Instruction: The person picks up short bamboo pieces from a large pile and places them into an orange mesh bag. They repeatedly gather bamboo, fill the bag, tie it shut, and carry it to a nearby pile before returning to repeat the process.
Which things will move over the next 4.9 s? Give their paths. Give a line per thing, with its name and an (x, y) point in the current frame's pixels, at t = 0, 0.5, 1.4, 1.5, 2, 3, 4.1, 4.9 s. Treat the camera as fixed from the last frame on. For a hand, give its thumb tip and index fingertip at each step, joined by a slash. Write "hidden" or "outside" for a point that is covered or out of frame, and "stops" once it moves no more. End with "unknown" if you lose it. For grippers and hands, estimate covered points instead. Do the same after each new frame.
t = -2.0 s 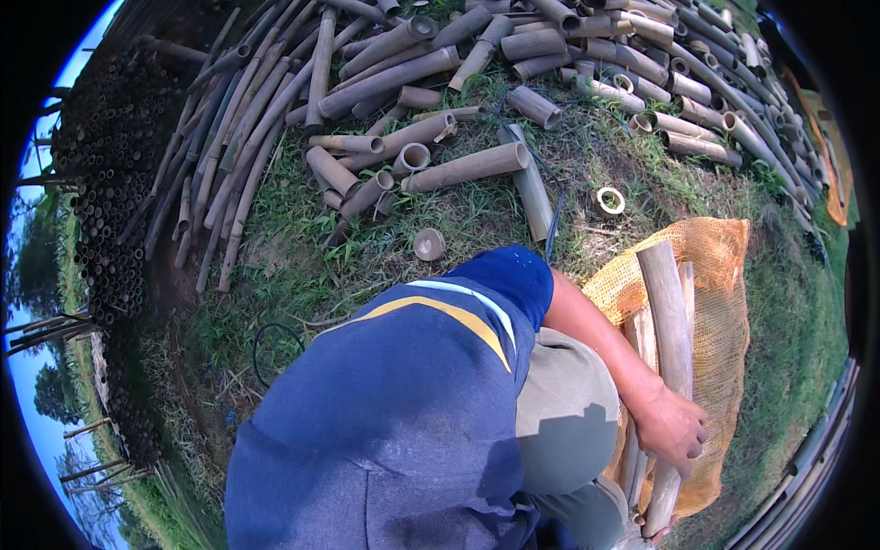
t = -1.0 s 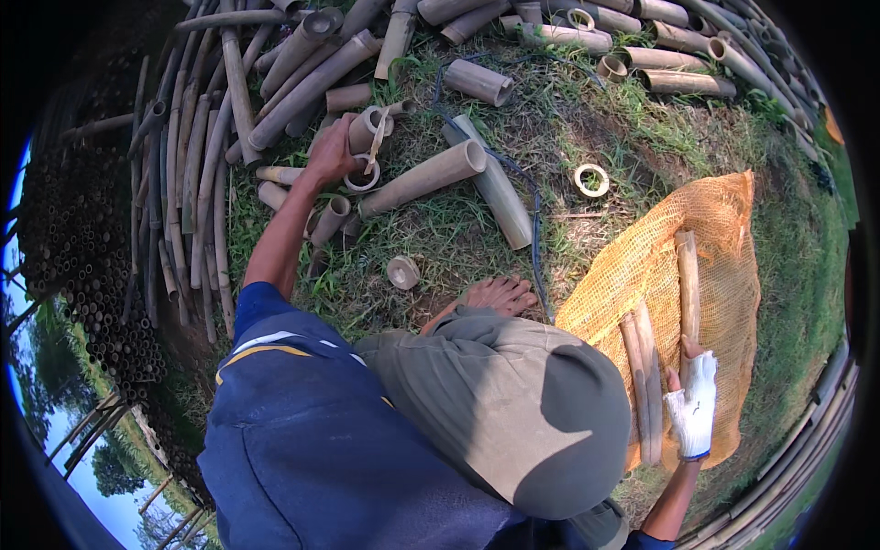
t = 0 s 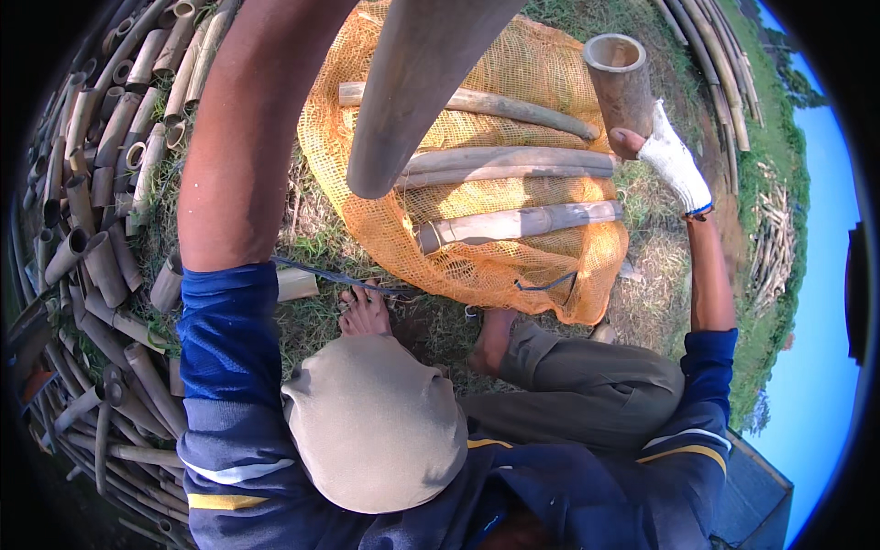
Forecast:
tan bamboo tube: (419, 69) (522, 133) hidden hidden hidden hidden (465, 166) (465, 166)
short wide bamboo tube: (622, 94) (542, 187) hidden hidden hidden hidden (547, 204) hidden
smooth tan bamboo tube: (168, 282) (168, 282) (246, 305) (254, 172) hidden hidden (536, 181) hidden
thick bamboo tube: (135, 404) (135, 404) (135, 404) (135, 404) (135, 404) (108, 349) (500, 136) (461, 182)
thick pale bamboo tube: (167, 409) (167, 409) (167, 409) (167, 409) (167, 409) (167, 409) (136, 368) (413, 87)
right hand: (612, 136)/(625, 98) (570, 220)/(571, 188) (366, 225)/(324, 185) (357, 217)/(331, 158) (572, 144)/(556, 113) (306, 158)/(264, 92) (546, 161)/(536, 127) (517, 167)/(509, 81)

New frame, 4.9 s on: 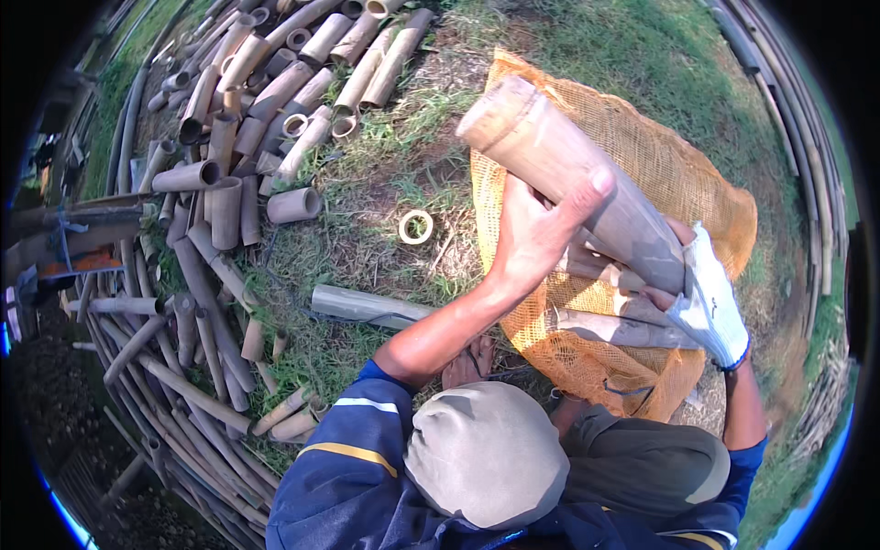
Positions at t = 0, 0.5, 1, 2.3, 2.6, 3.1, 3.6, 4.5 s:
thick bamboo tube: (600, 289) (555, 334) stops
thick pale bamboo tube: (584, 186) (653, 264) stops
short jointed bamboo tube: hidden (234, 256) (229, 268) (650, 198) (656, 205) (665, 215) stops
gray bamboo tube: (195, 171) (195, 171) (195, 171) (192, 183) (216, 174) (595, 265) (630, 276) (609, 316)
pair of long bamboo pieces: (385, 62) (385, 62) (385, 62) (385, 62) (385, 62) (385, 62) (385, 62) (414, 47)
left hand: (591, 188)/(562, 146) (248, 261)/(222, 274) (268, 284)/(238, 279) (212, 170)/(203, 196) (258, 208)/(232, 205) (507, 313)/(525, 234) (417, 95)/(378, 74) (405, 92)/(364, 66)
right hand: (652, 296)/(670, 221) (665, 337)/(673, 305) (619, 316)/(621, 280) (641, 217)/(636, 200) (629, 222)/(627, 191) (613, 292)/(593, 244) (653, 312)/(656, 263) (642, 328)/(651, 296)

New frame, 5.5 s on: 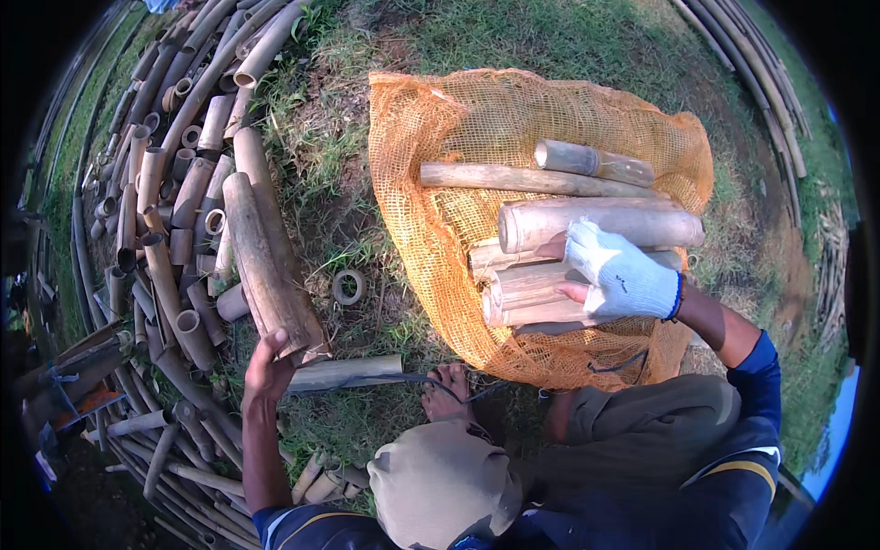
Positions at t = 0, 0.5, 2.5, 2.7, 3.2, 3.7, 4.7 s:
pair of long bamboo pieces: (271, 254) (556, 144) (555, 183) stops
wide tan bamboo tube: hidden hidden (383, 137) (549, 227) (601, 229) (561, 227) (578, 251)
long gray-green bamboo piece: (212, 412) (212, 412) (212, 412) (180, 365) (218, 394) (182, 441) (525, 226)
left hand: (276, 332)/(293, 310) (432, 236)/(449, 132) (170, 306)/(165, 255) (183, 343)/(163, 348) (200, 349)/(182, 346) (171, 413)/(139, 420) (252, 374)/(240, 375)
right hand: (567, 295)/(560, 256) (591, 330)/(583, 289) (497, 166)/(431, 87) (621, 261)/(589, 202) (660, 268)/(650, 223) (563, 233)/(546, 177) (626, 193)/(613, 155)

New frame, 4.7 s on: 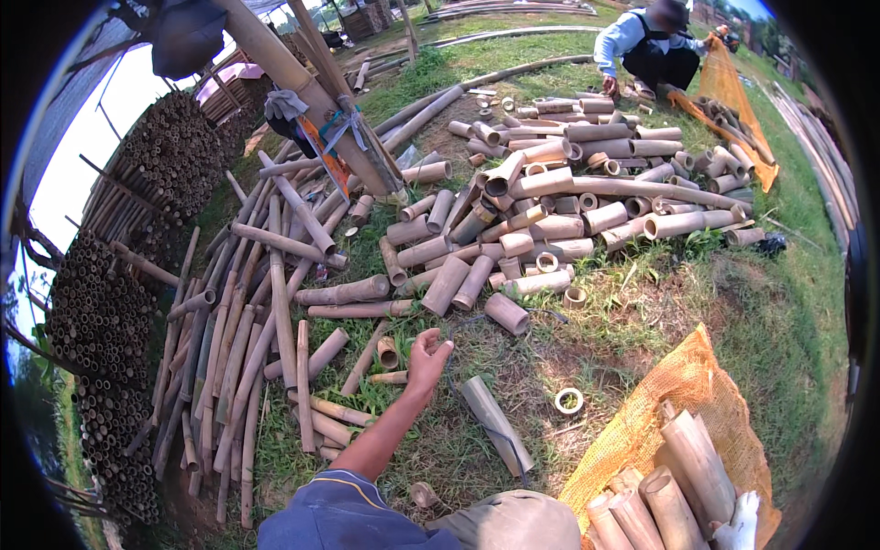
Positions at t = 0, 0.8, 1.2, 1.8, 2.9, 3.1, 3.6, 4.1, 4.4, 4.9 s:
long pinkish bamboo tube: (362, 309) (362, 309) (360, 313) (372, 325) (694, 459) (694, 503) (680, 510) (689, 513) stops
mottled gray bamboo tube: (342, 291) (342, 291) (342, 291) (342, 291) (342, 291) (345, 321) (462, 362) (763, 435) (742, 534) outside
left hand: (449, 345)/(436, 332) (370, 383)/(356, 373) (404, 321)/(408, 301) (419, 333)/(412, 315) (363, 323)/(363, 302) (360, 334)/(352, 307) (457, 360)/(460, 313) (741, 426)/(761, 346) (722, 355)/(720, 290) (618, 534)/(654, 518)
right hand: (716, 517)/(731, 492) (713, 497)/(724, 462) (688, 503)/(703, 468) (670, 492)/(689, 459) (721, 540)/(740, 503) outside/(726, 548) outside (689, 523)/(747, 489) outside/(747, 549) outside

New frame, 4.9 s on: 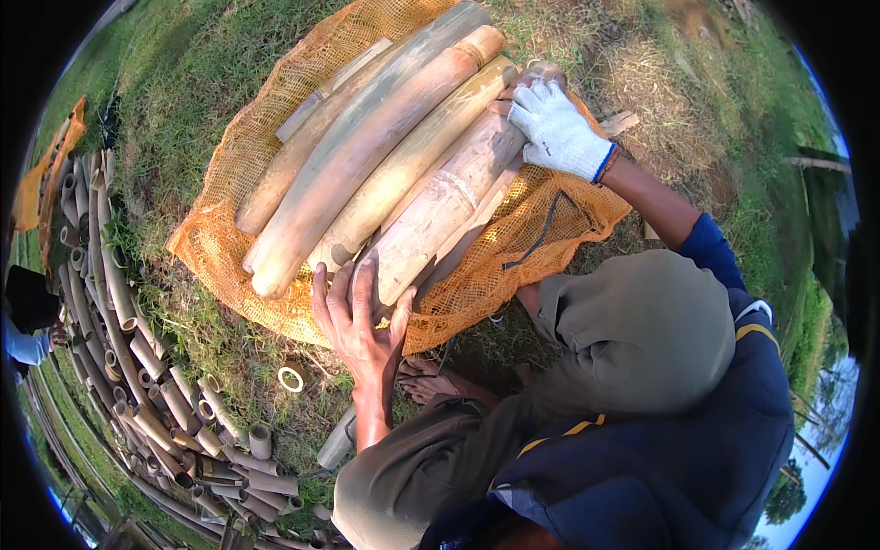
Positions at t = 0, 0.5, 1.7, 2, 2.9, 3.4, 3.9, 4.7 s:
orange mesh bag: (392, 186) (400, 190) (390, 163) (438, 171) (426, 171) (425, 142) (367, 223) (364, 253)
mottled gray bamboo tube: (451, 190) (460, 185) (522, 123) (533, 113) stops
small bamboo stub: hidden (683, 223) (683, 223) (683, 223) (683, 223) (675, 182) (447, 109) (487, 121)
left hand: (397, 294)/(355, 268) (412, 291)/(369, 263) (457, 204)/(452, 156) (456, 209)/(456, 196) (436, 253)/(417, 255) (444, 255)/(421, 257) (433, 240)/(432, 239) (429, 228)/(432, 220)
right hand: (528, 142)/(499, 102) (573, 260)/(568, 212) (434, 133)/(404, 114) (642, 110)/(660, 104) (625, 112)/(622, 87) (662, 187)/(683, 179) (464, 120)/(430, 87) (509, 290)/(495, 271)

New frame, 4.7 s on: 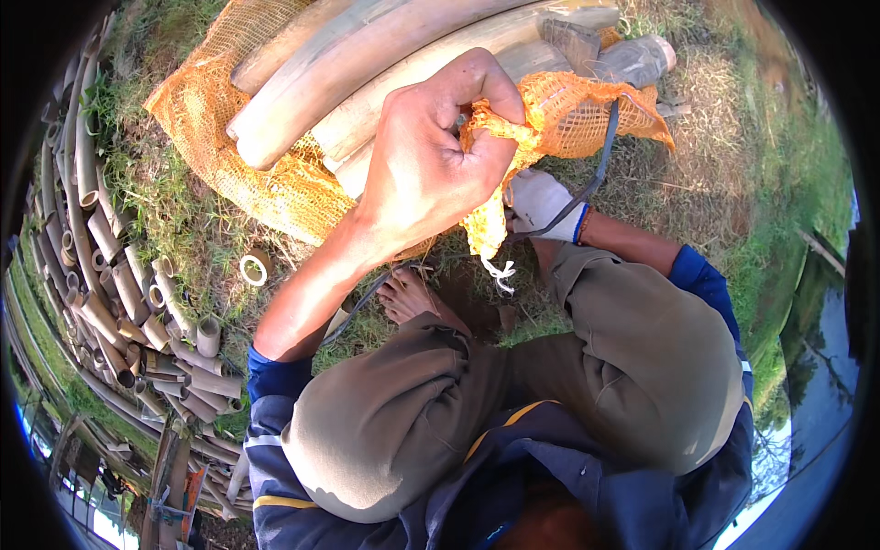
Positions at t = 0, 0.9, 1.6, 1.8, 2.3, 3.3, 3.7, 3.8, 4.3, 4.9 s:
orange mesh bag: (399, 131) (358, 24) (372, 38) (385, 33) (432, 71) (429, 38) (439, 41) (446, 36) (441, 29) (416, 15)
left hand: (494, 125)/(504, 117) (495, 141)/(500, 129) (429, 53)/(439, 0) outside outside (443, 53)/(423, 34) (426, 56)/(412, 42) (425, 52)/(405, 43) (411, 57)/(397, 35) (427, 58)/(422, 10)
right hand: (518, 225)/(509, 200) (627, 51)/(599, 11) (528, 161)/(519, 109) (533, 171)/(509, 118) (499, 108)/(478, 64) outside outside outside (646, 76)/(612, 12) (614, 45)/(592, 27)

